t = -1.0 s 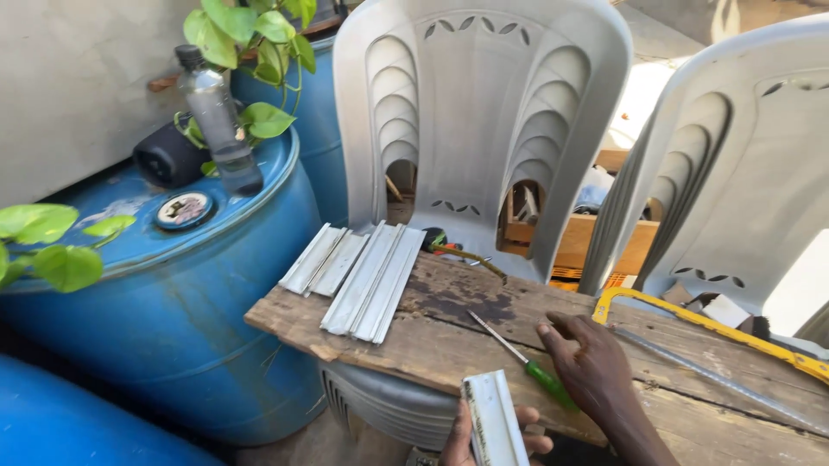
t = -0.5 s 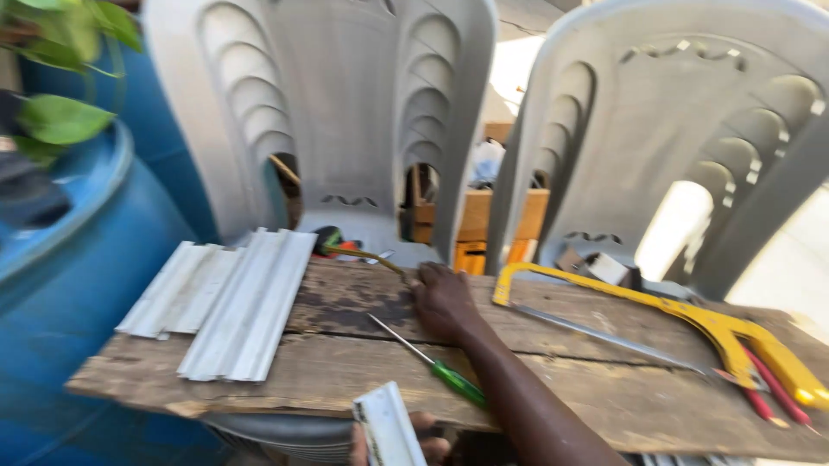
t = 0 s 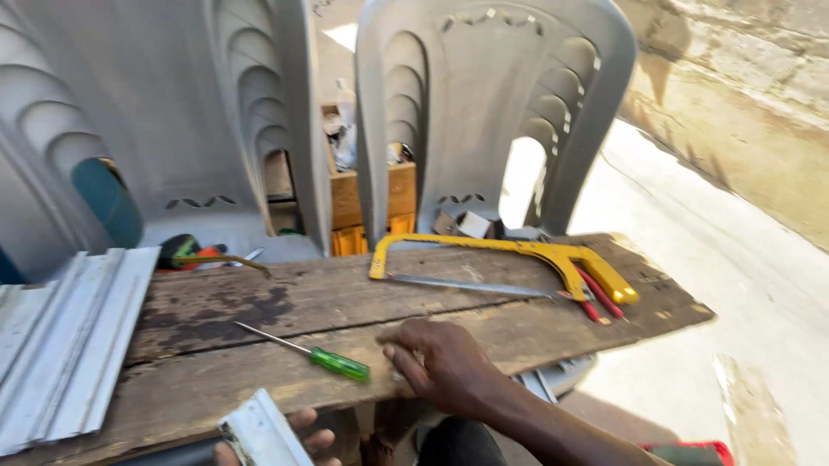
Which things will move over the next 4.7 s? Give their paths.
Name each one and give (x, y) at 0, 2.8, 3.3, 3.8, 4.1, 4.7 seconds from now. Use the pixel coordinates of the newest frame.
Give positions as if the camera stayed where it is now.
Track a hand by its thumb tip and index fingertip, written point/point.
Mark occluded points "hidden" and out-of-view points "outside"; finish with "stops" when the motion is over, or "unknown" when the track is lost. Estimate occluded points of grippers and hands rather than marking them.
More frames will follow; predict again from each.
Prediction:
white aluminium profile with brush strip and end fitting: (269, 438) hidden hidden (252, 424) (285, 449) outside
right hand: (388, 350)/(377, 340) (259, 267)/(257, 266) (54, 392)/(100, 329) (113, 365)/(130, 325) (323, 357)/(330, 334) (321, 358)/(331, 350)

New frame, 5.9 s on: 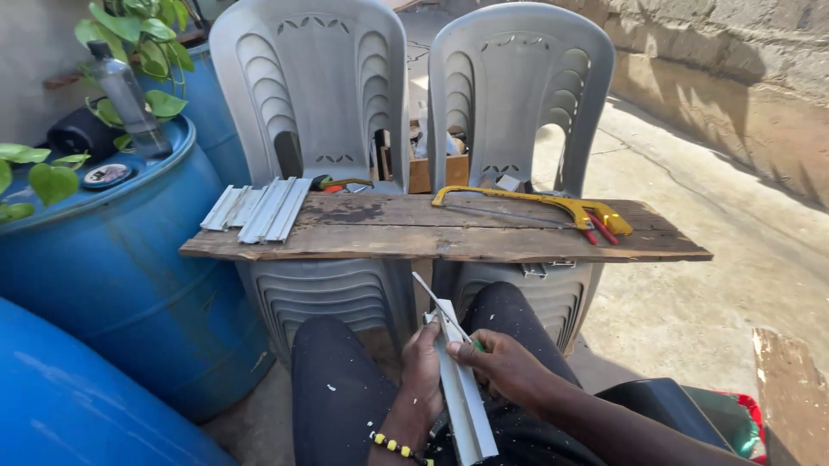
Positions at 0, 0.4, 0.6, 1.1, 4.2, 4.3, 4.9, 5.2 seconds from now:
white aluminium profile with brush strip and end fitting: (461, 386) (460, 377) (449, 375) (413, 303) hidden hidden (398, 282) (422, 269)
green-handled screwdriver: (464, 337) (463, 326) (454, 328) (646, 250) hidden hidden hidden hidden
left hand: (435, 315)/(449, 322) (439, 325)/(444, 309) (427, 320)/(431, 303) (375, 260)/(400, 266) unknown
right hand: (450, 340)/(465, 356) (447, 337)/(461, 347) (438, 337)/(452, 349) (627, 239)/(620, 258) unknown

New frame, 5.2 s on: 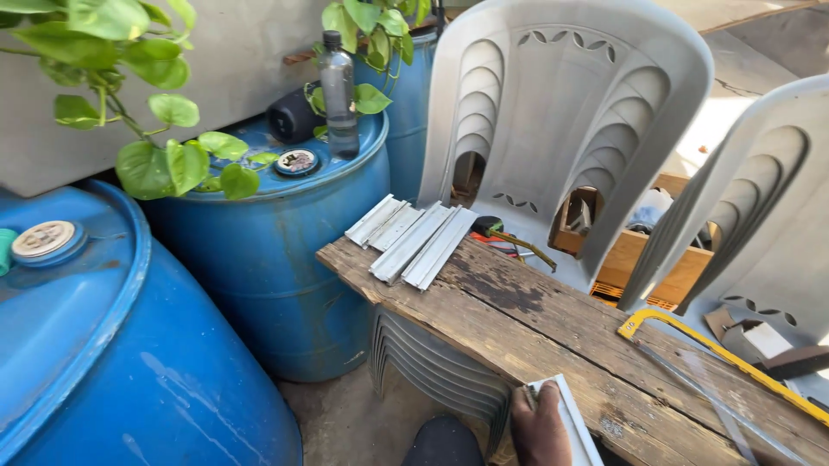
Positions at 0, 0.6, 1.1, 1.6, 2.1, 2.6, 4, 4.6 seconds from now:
white aluminium profile with brush strip and end fitting: (573, 430) (531, 369) (482, 307) (497, 292) (492, 298) (493, 302) hidden hidden
yellow hacksaw: (751, 370) (751, 370) (751, 370) (751, 370) (751, 370) (751, 370) (822, 404) (750, 389)
long white aluminium profile: (411, 241) (411, 241) (411, 241) (421, 229) (448, 232) (418, 240) (411, 235) (411, 235)
long white aluminium profile: (440, 247) (440, 247) (440, 247) (446, 225) (470, 230) (446, 240) (430, 252) (430, 252)
left hand: (542, 385)/(542, 397) (485, 333)/(483, 333) (482, 309)/(465, 318) (480, 317)/(457, 316) stops
right hand: (725, 436)/(729, 415) (544, 330)/(543, 321) (439, 247)/(457, 251) (389, 253)/(426, 232) (458, 250)/(452, 231) (430, 263)/(426, 252) (797, 456)/(804, 452) (704, 428)/(708, 425)

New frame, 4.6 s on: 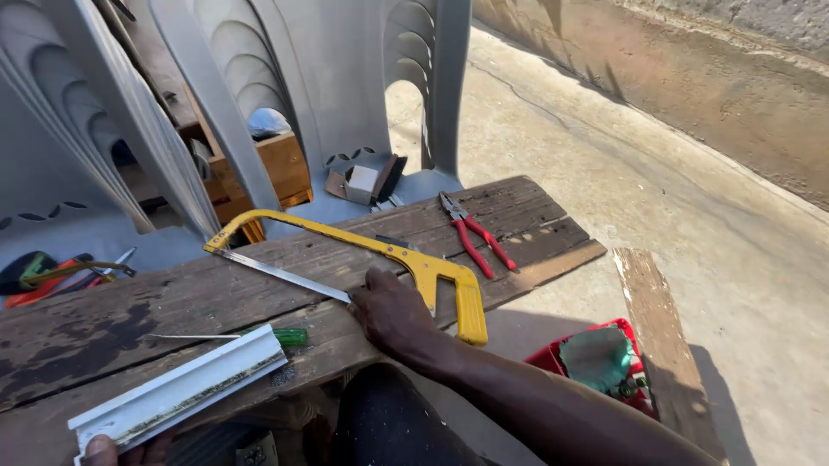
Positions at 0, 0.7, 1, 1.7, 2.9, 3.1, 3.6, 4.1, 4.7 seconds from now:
white aluminium profile with brush strip and end fitting: hidden (188, 394) (180, 412) (145, 428) (295, 415) (250, 370) (164, 342) (193, 326) (189, 329)
right hand: (355, 309)/(359, 302) (484, 328)/(496, 306) (489, 321)/(502, 306) (480, 358)/(481, 351) outside/(322, 380) (286, 424)/(303, 338) (248, 348)/(241, 313) (217, 359)/(218, 316) (210, 362)/(220, 309)

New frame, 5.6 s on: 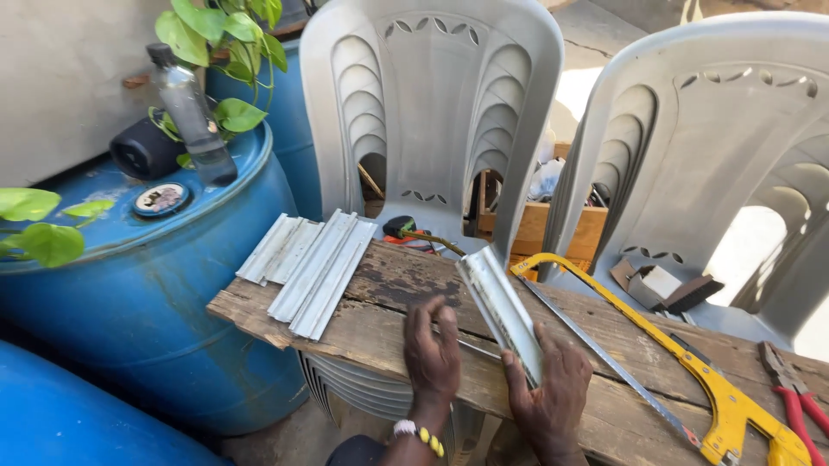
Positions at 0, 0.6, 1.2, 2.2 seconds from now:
white aluminium profile with brush strip and end fitting: (503, 315) (427, 376) (451, 389) outside
green-handled screwdriver: (492, 356) (506, 359) (514, 368) outside
left hand: (445, 313)/(442, 302) (413, 372)/(440, 368) (425, 379)/(480, 398) outside
right hand: (508, 357)/(539, 326) (513, 360)/(526, 333) (538, 374)/(534, 367) outside

